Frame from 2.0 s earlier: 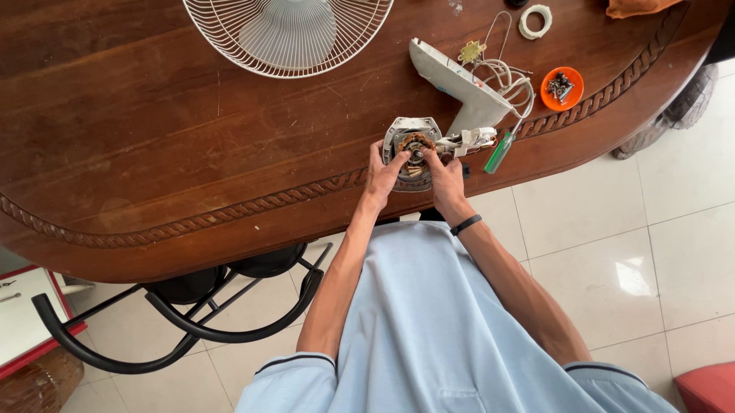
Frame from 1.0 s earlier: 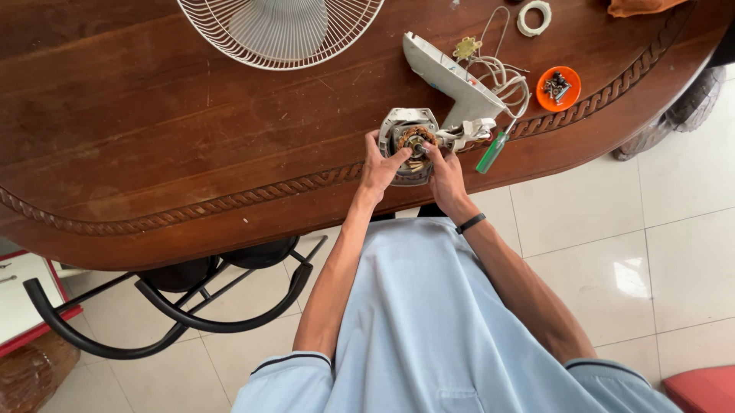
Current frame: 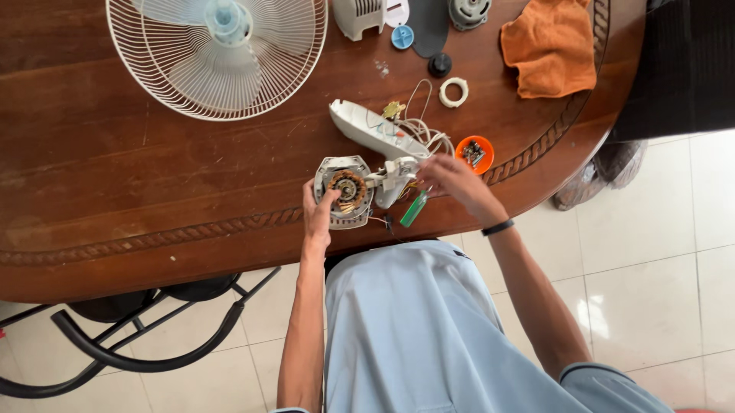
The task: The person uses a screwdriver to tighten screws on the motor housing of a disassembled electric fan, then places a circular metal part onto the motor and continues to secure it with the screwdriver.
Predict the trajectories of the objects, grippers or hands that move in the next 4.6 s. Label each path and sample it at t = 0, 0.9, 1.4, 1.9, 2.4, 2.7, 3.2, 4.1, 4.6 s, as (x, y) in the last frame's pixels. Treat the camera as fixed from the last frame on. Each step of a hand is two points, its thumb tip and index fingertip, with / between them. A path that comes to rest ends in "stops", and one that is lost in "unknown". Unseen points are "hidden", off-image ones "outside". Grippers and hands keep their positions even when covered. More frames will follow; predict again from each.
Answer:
fan motor housing with attached white stand: (345, 192) (351, 184) (353, 183) (357, 178) (339, 183) (325, 184) stops
round gray metal motor cover: (469, 10) (475, 3) (470, 12) (457, 58) (357, 173) (298, 195) (278, 195) (296, 195) (302, 195)
left hand: (337, 191)/(324, 178) (335, 176)/(335, 168) (338, 176)/(335, 168) (350, 175)/(336, 166) (332, 184)/(319, 173) (323, 185)/(313, 177) (318, 185)/(310, 176) stops
right hand: (426, 165)/(420, 168) (463, 33)/(491, 19) (453, 38)/(488, 16) (444, 85)/(474, 64) (364, 200)/(394, 156) (324, 217)/(344, 171) (311, 213)/(332, 174) (331, 191)/(352, 187) (342, 190)/(342, 192)

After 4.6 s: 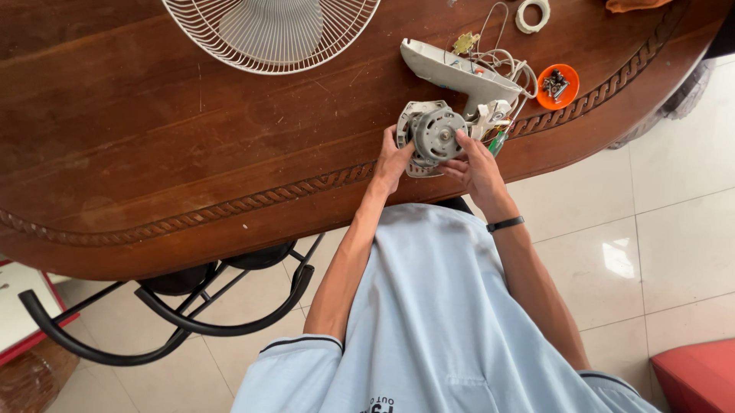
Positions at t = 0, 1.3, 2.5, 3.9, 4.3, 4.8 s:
fan motor housing with attached white stand: (421, 138) (437, 138) (439, 136) (436, 134) stops
right hand: (463, 131)/(452, 137) (465, 142)/(473, 136) (470, 149)/(458, 147) (467, 145)/(455, 147) stops

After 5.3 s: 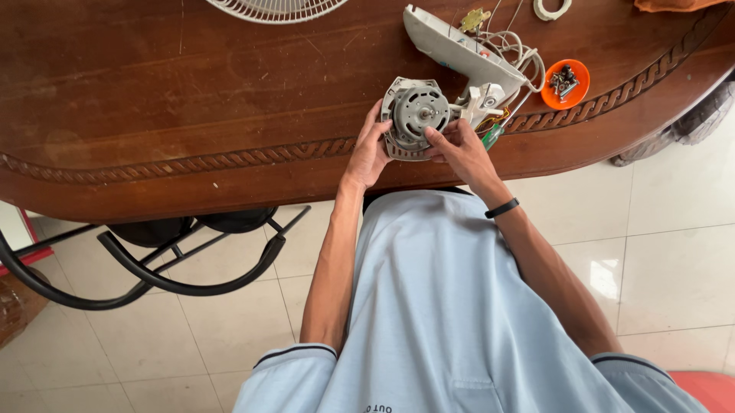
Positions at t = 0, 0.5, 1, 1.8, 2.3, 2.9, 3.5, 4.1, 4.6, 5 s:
small metal screw: hidden hidden hidden hidden hidden hidden hidden (538, 126) (411, 138) (400, 133)
left hand: (387, 121)/(385, 98) (391, 119)/(386, 99) (394, 119)/(385, 100) (413, 121)/(387, 105) (416, 119)/(389, 104) (412, 111)/(389, 97) (412, 110)/(390, 98) (414, 116)/(386, 104) (406, 113)/(383, 101) (406, 115)/(383, 99)
right hand: (430, 129)/(439, 133) (433, 131)/(444, 123) (430, 133)/(444, 125) (429, 137)/(447, 127) (436, 139)/(448, 127) (569, 87)/(584, 81) (554, 88)/(562, 91) (537, 135)/(543, 139) (411, 147)/(416, 137) (399, 143)/(405, 137)

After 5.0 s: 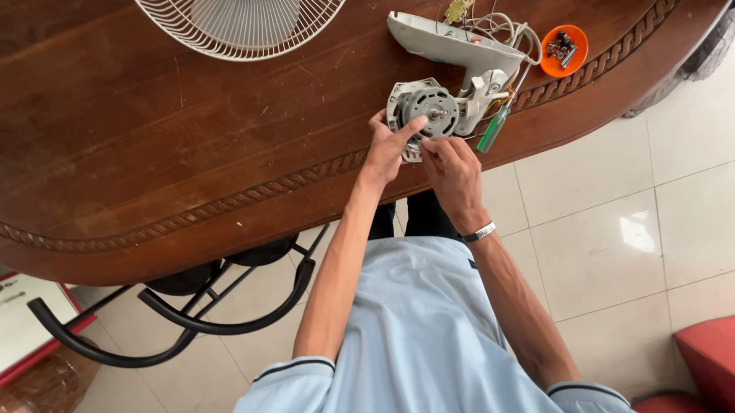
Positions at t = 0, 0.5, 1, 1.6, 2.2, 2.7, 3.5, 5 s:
round gray metal motor cover: (432, 115) (434, 112) (433, 112) (434, 110) (433, 108) (435, 107) (433, 102) (425, 94)
small metal screw: (420, 141) (422, 138) (422, 137) (420, 137) (411, 128) (412, 130) hidden hidden
left hand: (421, 120)/(393, 107) (424, 124)/(396, 107) (424, 119)/(395, 108) (420, 113)/(396, 105) (420, 112)/(397, 105) (422, 110)/(397, 104) (422, 108)/(411, 112) (398, 118)/(402, 116)
right hand: (422, 151)/(426, 145) (423, 144)/(427, 140) (422, 142)/(428, 138) (421, 141)/(427, 137) (413, 134)/(416, 126) (419, 138)/(419, 128) (425, 136)/(421, 125) (414, 123)/(410, 114)

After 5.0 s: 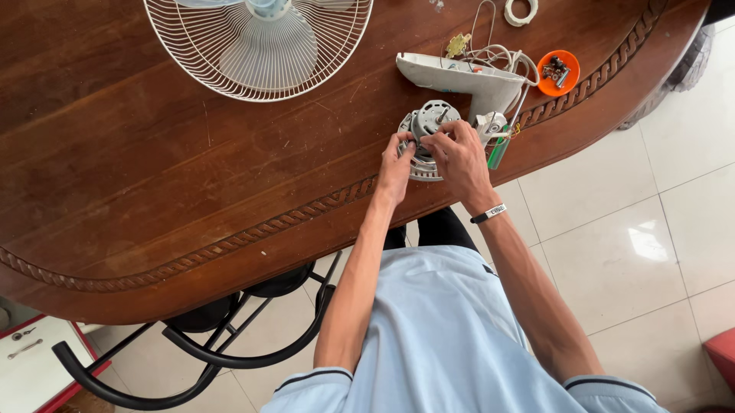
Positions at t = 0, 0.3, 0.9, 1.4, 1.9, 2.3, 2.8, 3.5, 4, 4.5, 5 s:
fan motor housing with attached white stand: (427, 145) (427, 145) (431, 160) (440, 155) (444, 161) (449, 162) (462, 163) (463, 142) (444, 147) (440, 148) (436, 143)
round gray metal motor cover: (436, 122) (438, 123) (446, 142) (458, 141) (461, 151) (466, 156) (480, 161) (471, 150) (447, 155) (443, 154) (438, 145)
left hand: (413, 145)/(416, 142) (414, 145)/(408, 136) (424, 139)/(426, 150) (450, 146)/(418, 152) (455, 151)/(422, 155) (458, 158)/(424, 157) (474, 166)/(433, 157) (472, 165)/(432, 138) (444, 167)/(419, 141) (441, 150)/(410, 136) (428, 137)/(407, 134)
right hand: (431, 147)/(427, 140) (429, 150)/(422, 141) (444, 172)/(429, 159) (456, 176)/(446, 165) (470, 155)/(484, 152) (498, 127)/(486, 121) (495, 150)/(479, 143) (490, 142)/(480, 123) (460, 147)/(460, 120) (455, 147)/(451, 120) (443, 132)/(447, 113)

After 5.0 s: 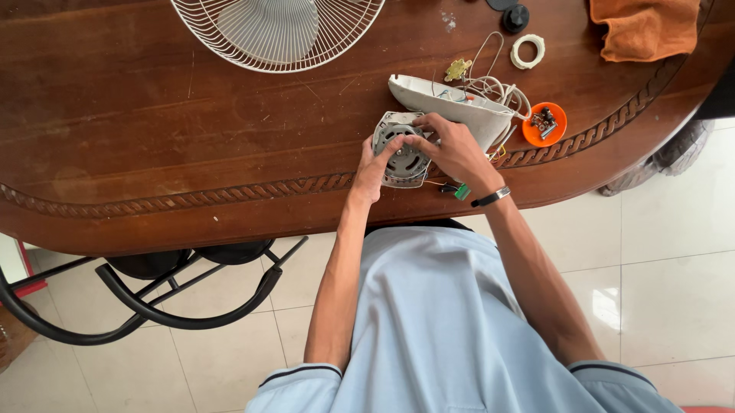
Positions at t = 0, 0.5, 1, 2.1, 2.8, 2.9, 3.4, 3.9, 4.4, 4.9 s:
fan motor housing with attached white stand: (403, 149) (407, 146) (413, 145) (405, 144) (406, 144) (406, 146) (381, 141) (388, 143) (387, 139) (388, 135)
round gray metal motor cover: (404, 151) (409, 141) (414, 136) (408, 134) (410, 133) (410, 134) (394, 143) (405, 145) (405, 136) (406, 134)
green-handled screwdriver: (467, 186) (467, 186) (467, 186) (502, 179) (503, 184) (509, 191) (473, 201) (446, 210) (426, 183) (422, 167)
left hand: (396, 141)/(382, 133) (408, 132)/(386, 132) (413, 123)/(418, 129) (404, 124)/(406, 133) (403, 122)/(410, 134) (404, 123)/(409, 133) (402, 142)/(351, 121) (412, 142)/(358, 114) (369, 125)/(366, 112) (373, 137)/(371, 124)
right hand: (408, 140)/(419, 122) (430, 151)/(455, 129) (429, 160)/(445, 151) (499, 192)/(503, 197) (499, 197)/(500, 204) (500, 204)/(508, 209) (480, 221)/(487, 218) (462, 224)/(469, 225) (452, 200)/(465, 197) (457, 188)/(467, 180)

